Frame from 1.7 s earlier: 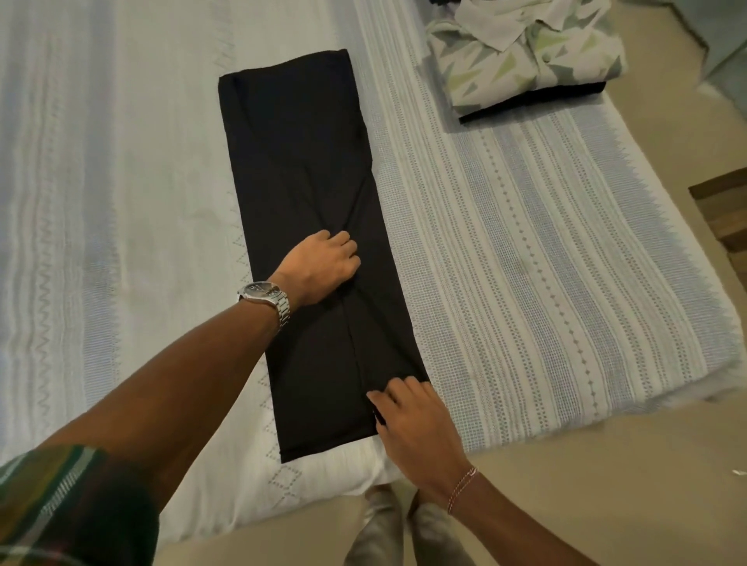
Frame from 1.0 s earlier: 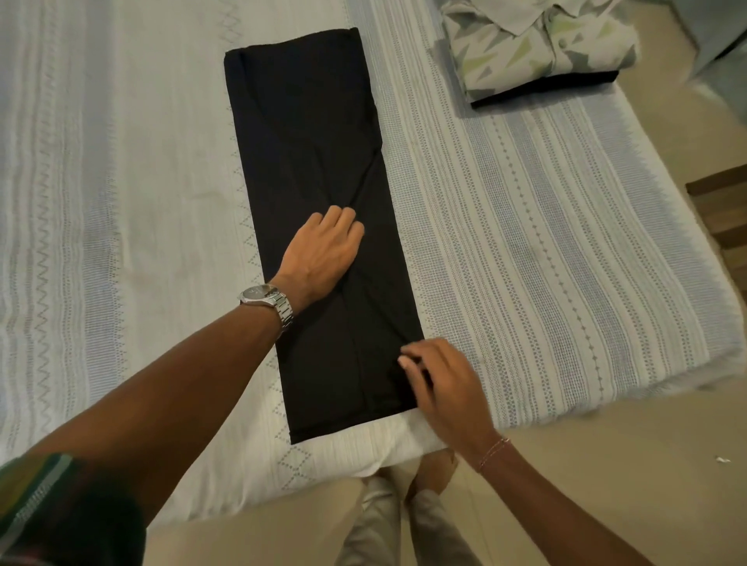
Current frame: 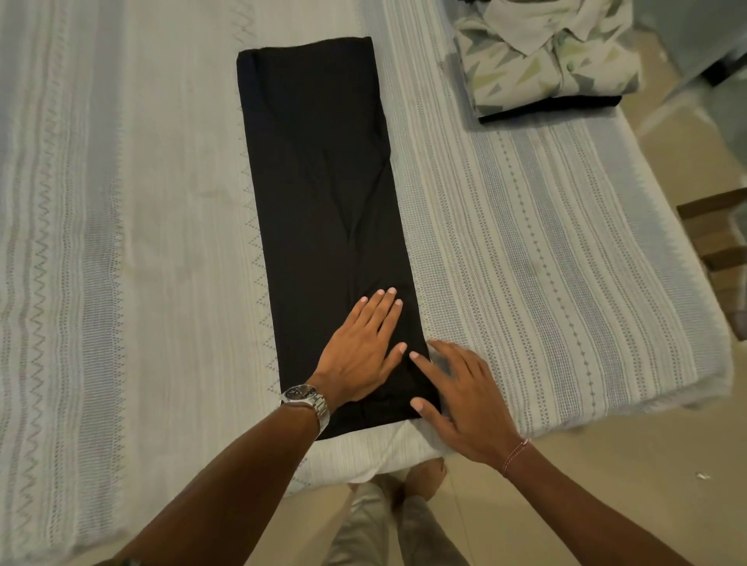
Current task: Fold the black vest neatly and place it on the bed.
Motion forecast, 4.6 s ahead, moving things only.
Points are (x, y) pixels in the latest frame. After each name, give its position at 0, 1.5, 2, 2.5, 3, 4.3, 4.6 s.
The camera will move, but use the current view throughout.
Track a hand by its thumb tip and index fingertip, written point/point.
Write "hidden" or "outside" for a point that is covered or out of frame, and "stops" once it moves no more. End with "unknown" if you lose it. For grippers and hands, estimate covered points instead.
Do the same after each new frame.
black vest: (333, 233) (335, 218) (340, 232) (342, 232) (342, 240) stops
left hand: (403, 340)/(395, 298) (361, 156)/(349, 152) (357, 165)/(340, 162) (345, 159)/(336, 160) (334, 186)/(321, 180) (336, 242)/(327, 247) (345, 277)/(335, 276)
right hand: (415, 392)/(417, 350) (341, 125)/(354, 125) (367, 155)/(346, 138) (344, 150)/(345, 139) (316, 143)/(315, 141) (345, 374)/(365, 353) (359, 379)/(361, 377)

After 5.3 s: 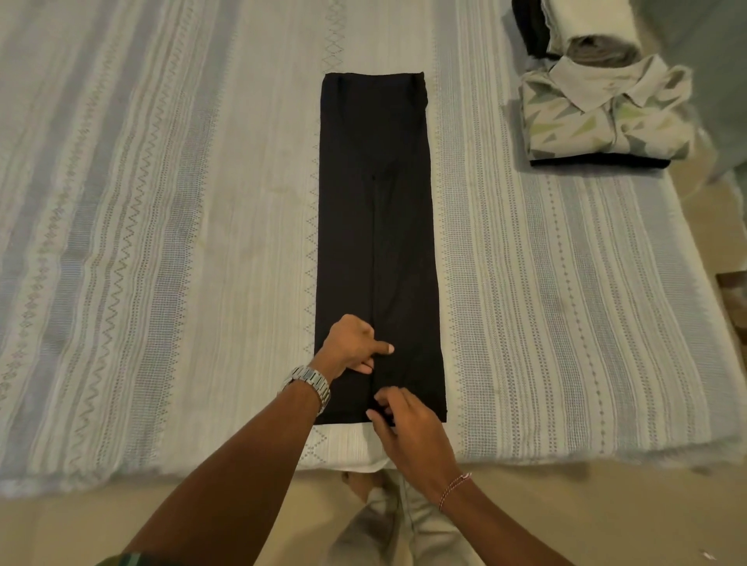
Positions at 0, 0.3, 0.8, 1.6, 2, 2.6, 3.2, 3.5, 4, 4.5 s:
black vest: (378, 245) (378, 251) (368, 275) (368, 275) (362, 255) (362, 239) (369, 222) (373, 222) (380, 238) (381, 240)
left hand: (391, 345)/(374, 346) (380, 351)/(369, 354) (392, 224)/(382, 231) (413, 108)/(399, 107) (422, 84)/(414, 86) (418, 70)/(417, 73) (426, 97)/(424, 92) (414, 112)/(411, 90) (377, 201)/(357, 181) (351, 327)/(330, 330)
right hand: (371, 409)/(376, 400) (383, 396)/(385, 397) (425, 254)/(427, 255) (429, 130)/(428, 127) (419, 113)/(422, 119) (424, 113)/(426, 123) (425, 114)/(427, 119) (424, 118)/(428, 119) (431, 184)/(439, 184) (424, 325)/(436, 338)

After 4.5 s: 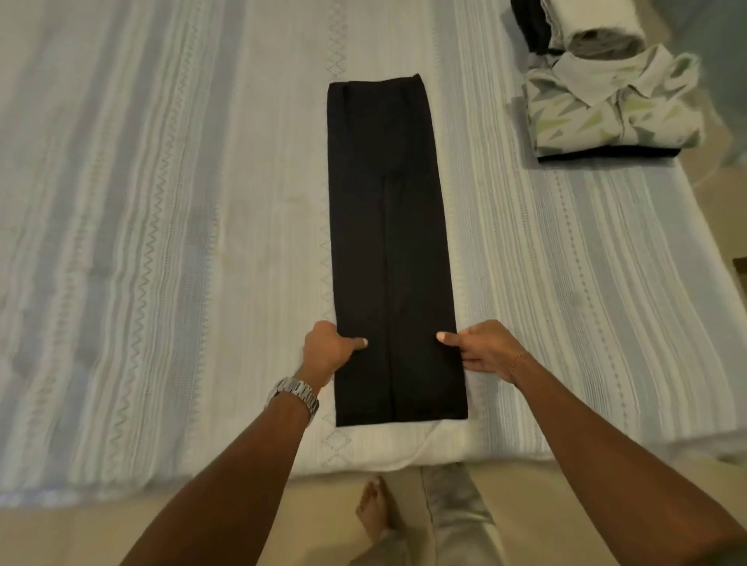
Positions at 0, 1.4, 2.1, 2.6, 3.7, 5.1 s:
black vest: (391, 251) (388, 290) (386, 227) (384, 220) (391, 297) (387, 230)
left hand: (366, 339)/(344, 342) (349, 407)/(352, 411) (335, 286)/(335, 298) (333, 276)/(322, 297) (345, 426)/(339, 405) (330, 233)/(329, 249)
right hand: (438, 334)/(451, 345) (463, 406)/(450, 420) (438, 275)/(441, 281) (446, 272)/(457, 269) (462, 426)/(461, 403) (441, 225)/(445, 232)

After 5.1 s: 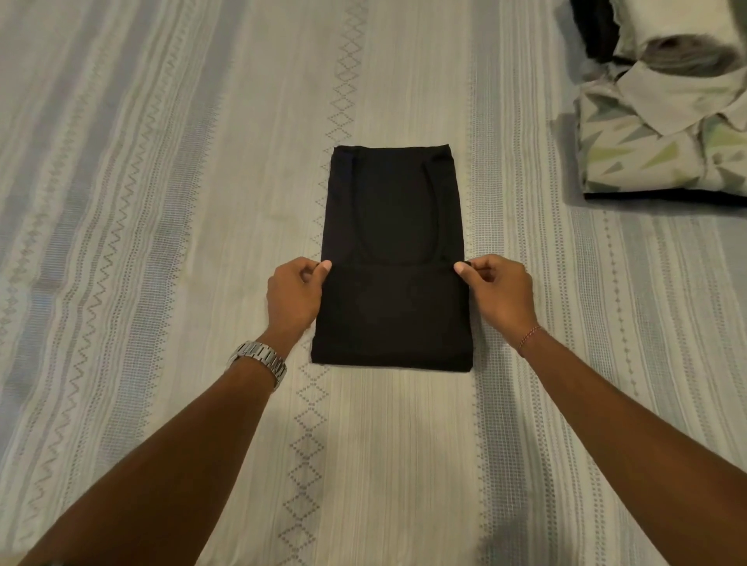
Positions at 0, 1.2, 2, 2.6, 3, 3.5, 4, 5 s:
black vest: (393, 259) (386, 277) (349, 430) (381, 324) (392, 276) (401, 266) (381, 270) (336, 256)
left hand: (324, 258)/(321, 275) (319, 375)/(333, 328) (302, 406)/(301, 411) (319, 263)/(325, 284) (330, 228)/(332, 252) (331, 244)/(319, 265) (350, 257)/(345, 265) (274, 239)/(330, 259)
right hand: (459, 262)/(464, 270) (465, 379)/(448, 335) (465, 429)/(467, 435) (470, 267)/(473, 297) (462, 227)/(471, 264) (473, 234)/(486, 236) (334, 288)/(370, 255) (405, 237)/(388, 240)

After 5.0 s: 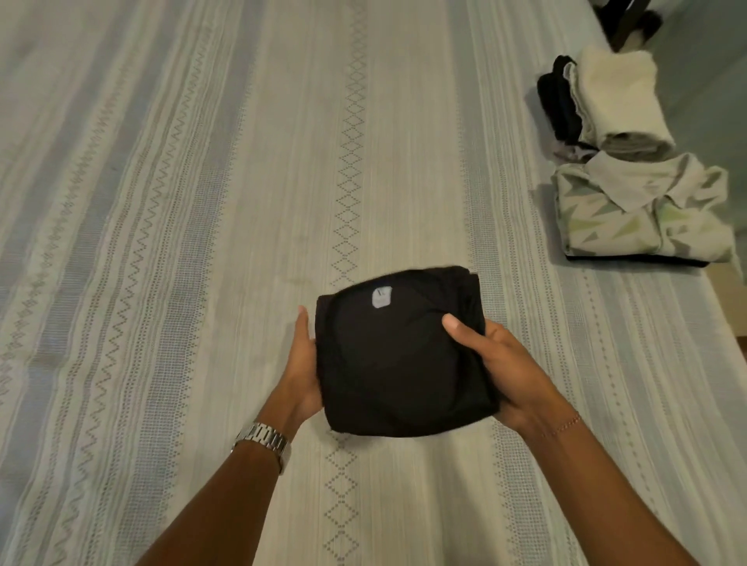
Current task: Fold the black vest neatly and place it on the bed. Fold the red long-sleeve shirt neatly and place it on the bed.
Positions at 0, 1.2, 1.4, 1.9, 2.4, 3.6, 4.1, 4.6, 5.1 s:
black vest: (404, 352) (451, 339) (521, 307) (665, 209) (621, 217) (634, 205) stops
left hand: (303, 310)/(351, 324) (384, 289)/(396, 297) (457, 249)/(470, 271) (620, 152)/(619, 174) (590, 171)/(579, 181) (467, 301)/(409, 163) (170, 357)/(45, 141) outside outside
right hand: (445, 319)/(425, 319) (530, 305)/(522, 305) (615, 270)/(597, 272) outside (702, 184)/(692, 196) (518, 262)/(531, 177) (237, 270)/(267, 143) outside outside

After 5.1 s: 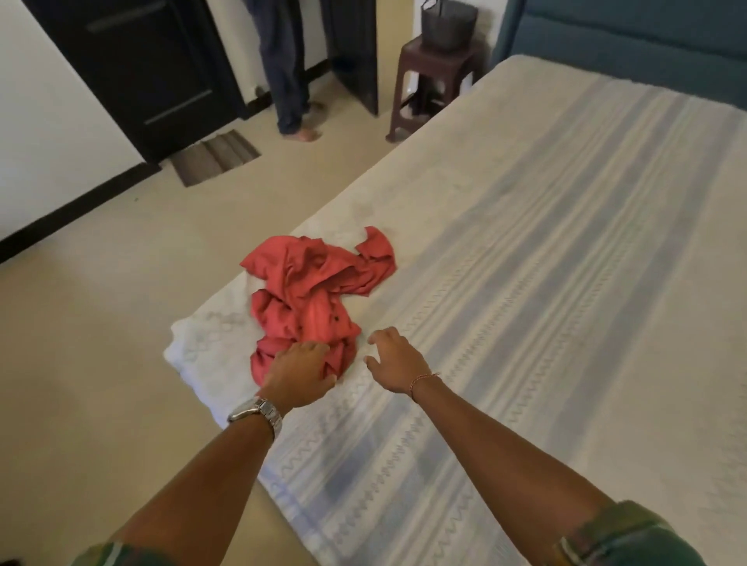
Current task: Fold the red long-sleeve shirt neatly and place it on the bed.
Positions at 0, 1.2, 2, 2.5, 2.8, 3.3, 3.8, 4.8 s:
red long-sleeve shirt: (309, 301) (331, 295) outside outside hidden hidden hidden outside
left hand: (335, 376)/(325, 354) (405, 282)/(411, 277) unknown
right hand: (366, 357)/(371, 342) (410, 277)/(407, 253) unknown

